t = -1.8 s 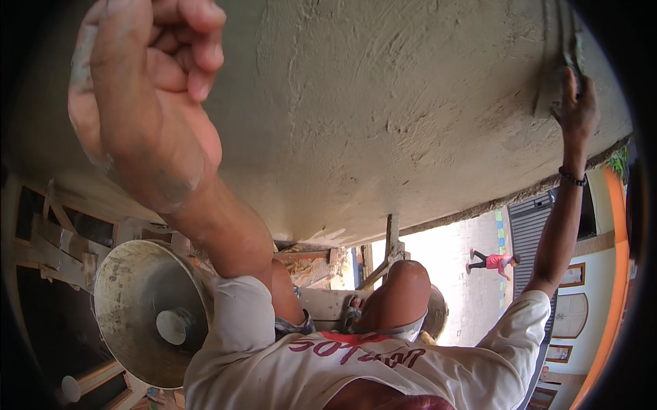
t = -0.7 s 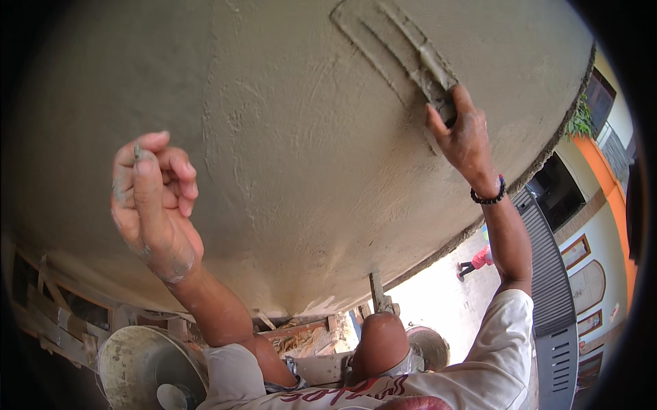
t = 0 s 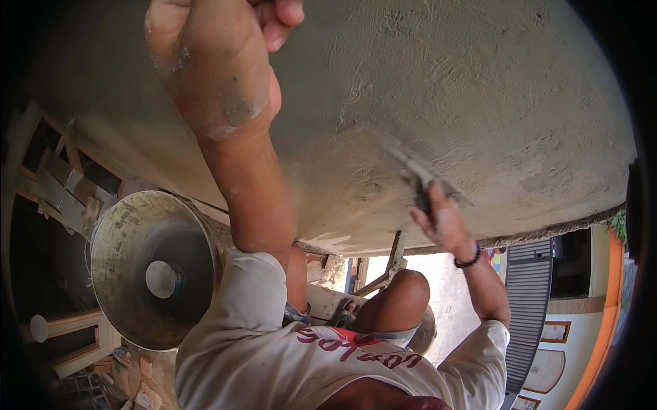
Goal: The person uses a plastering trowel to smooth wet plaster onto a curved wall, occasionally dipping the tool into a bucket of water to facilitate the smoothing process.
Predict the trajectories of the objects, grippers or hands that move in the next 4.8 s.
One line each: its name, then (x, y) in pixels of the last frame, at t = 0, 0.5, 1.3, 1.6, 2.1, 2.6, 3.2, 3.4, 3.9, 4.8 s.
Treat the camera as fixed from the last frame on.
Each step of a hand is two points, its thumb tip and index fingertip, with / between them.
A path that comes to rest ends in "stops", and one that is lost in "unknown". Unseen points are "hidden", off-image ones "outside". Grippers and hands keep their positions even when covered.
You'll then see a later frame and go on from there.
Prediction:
rectangular plastering trowel: (416, 172) (412, 53) hidden hidden (386, 78) (416, 180) (437, 149) (455, 140) hidden (489, 154)
right hand: (419, 209)/(429, 190) (419, 97)/(439, 86) unknown

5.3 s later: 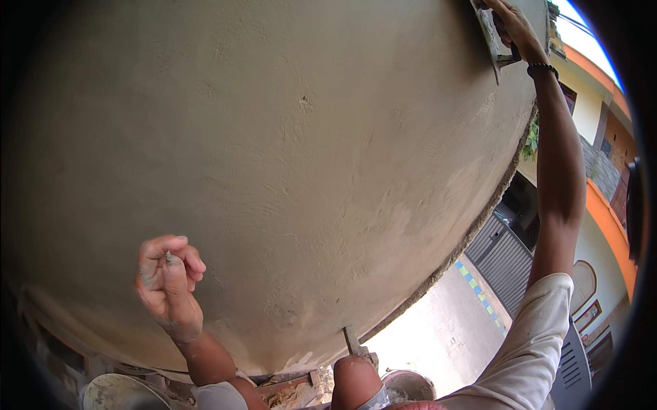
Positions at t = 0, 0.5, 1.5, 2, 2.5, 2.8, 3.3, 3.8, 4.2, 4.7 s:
rectangular plastering trowel: (491, 29) (354, 244) (433, 37) (484, 44) (333, 281) (391, 73) (246, 149) (328, 306) (414, 202) (373, 237)
left hand: (166, 258)/(180, 241) (229, 256)/(237, 239) (189, 263)/(198, 246) (169, 275)/(181, 253) (148, 285)/(161, 253) (121, 279)/(134, 256) (103, 267)/(116, 238) (71, 271)/(97, 227) (178, 270)/(190, 242) (189, 247)/(196, 226)
right hand: (489, 2)/(484, 16) (372, 247)/(385, 240) (441, 33)/(459, 42) (497, 37)/(492, 49) (338, 293)/(344, 282) (424, 110)/(428, 110) (286, 157)/(299, 139) (333, 311)/(336, 307) (418, 220)/(428, 221) (377, 253)/(382, 255)

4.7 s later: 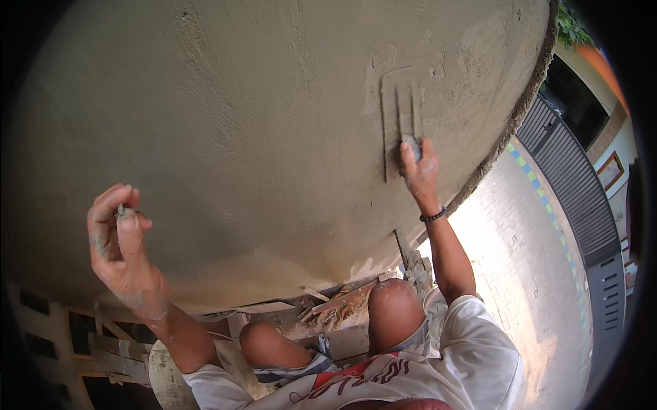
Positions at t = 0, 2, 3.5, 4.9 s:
rectangular plastering trowel: (401, 125) (441, 222) (520, 259) (498, 257)
small white and blue can: hidden (212, 371) (514, 249) (479, 85)
left hand: (126, 210)/(131, 187) (212, 371)/(206, 367) (533, 243)/(533, 228) (497, 50)/(473, 54)
right hand: (408, 144)/(418, 147) (442, 231)/(442, 239) (519, 272)/(519, 277) (500, 267)/(501, 273)

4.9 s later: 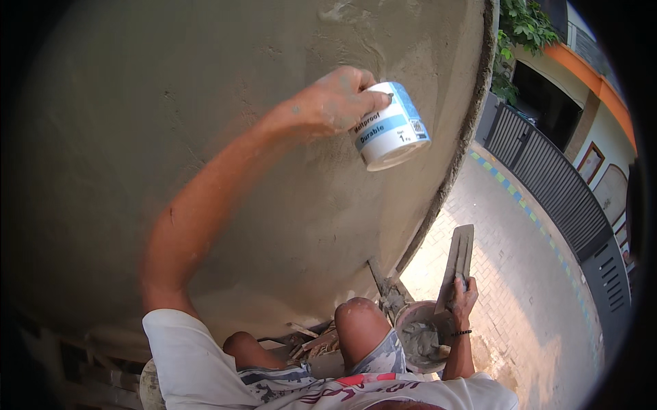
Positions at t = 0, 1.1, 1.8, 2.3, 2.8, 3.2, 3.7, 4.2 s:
rectangular plastering trowel: (456, 270) (430, 266) (438, 268) (402, 289) (429, 308) (427, 310) (413, 306) (400, 298)
small wooden-handled scooping trowel: (441, 352) hidden hidden (431, 350) (456, 334) (440, 361) (423, 361) (439, 347)
left hand: (385, 99)/(372, 105) (157, 397)/(145, 388) (422, 266)/(430, 273) (405, 290)/(409, 291) (433, 307)/(441, 308) (433, 311)/(442, 313) (418, 302)/(430, 304) (393, 295)/(405, 294)
right hand: (458, 278)/(461, 284) (436, 267)/(430, 271) (424, 272)/(421, 266) (438, 361)/(444, 356) (458, 353)/(460, 353) (445, 375)/(449, 371) (429, 376)/(431, 374) (445, 370)/(444, 372)

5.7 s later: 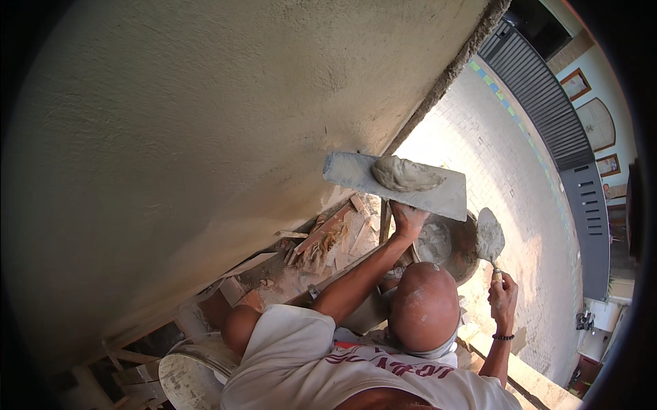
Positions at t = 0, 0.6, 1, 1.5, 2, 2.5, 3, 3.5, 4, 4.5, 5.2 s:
rectangular plastering trowel: (396, 184) (299, 163) (292, 134) (241, 67) outside hidden hidden hidden (286, 115) hidden hidden
small wooden-handled scooping trowel: (493, 252) (455, 261) (464, 278) (464, 278) (464, 278) (464, 278) (464, 278) (464, 278) (464, 278) hidden hidden
left hand: (422, 196)/(414, 186) (316, 163)/(313, 157) (303, 136)/(291, 137) (263, 58)/(278, 71) outside (284, 22)/(271, 6) (305, 95)/(301, 59) (135, 252)/(131, 211) (59, 265)/(55, 230) unknown
right hand: (495, 281)/(493, 275) (457, 233)/(458, 220) (353, 165)/(341, 148) (310, 78)/(309, 66) outside unknown

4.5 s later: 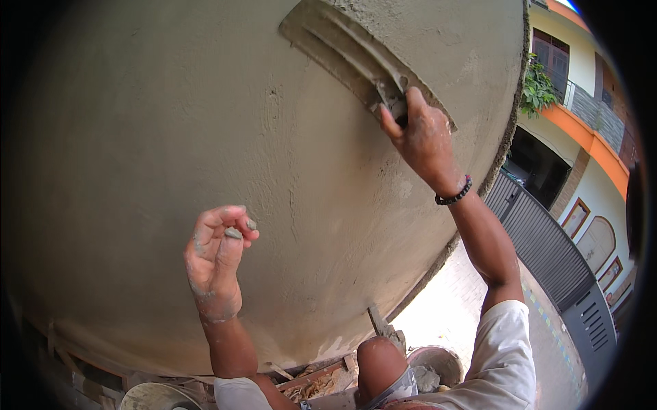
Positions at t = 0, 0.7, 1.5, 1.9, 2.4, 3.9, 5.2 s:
rectangular plastering trowel: (364, 67) (479, 129) (459, 74) (259, 130) (297, 286) (504, 99) (412, 162)
left hand: (230, 235)/(239, 213) (300, 258)/(299, 232) (296, 265)/(296, 239) (200, 281)/(204, 242) (81, 361)/(69, 306) (192, 295)/(193, 262) (307, 269)/(305, 248)
right hand: (381, 111)/(410, 117) (490, 126)/(488, 138) (477, 69)/(466, 74) (294, 145)/(311, 129) (307, 299)/(305, 288) (515, 102)/(513, 103) (426, 176)/(432, 171)

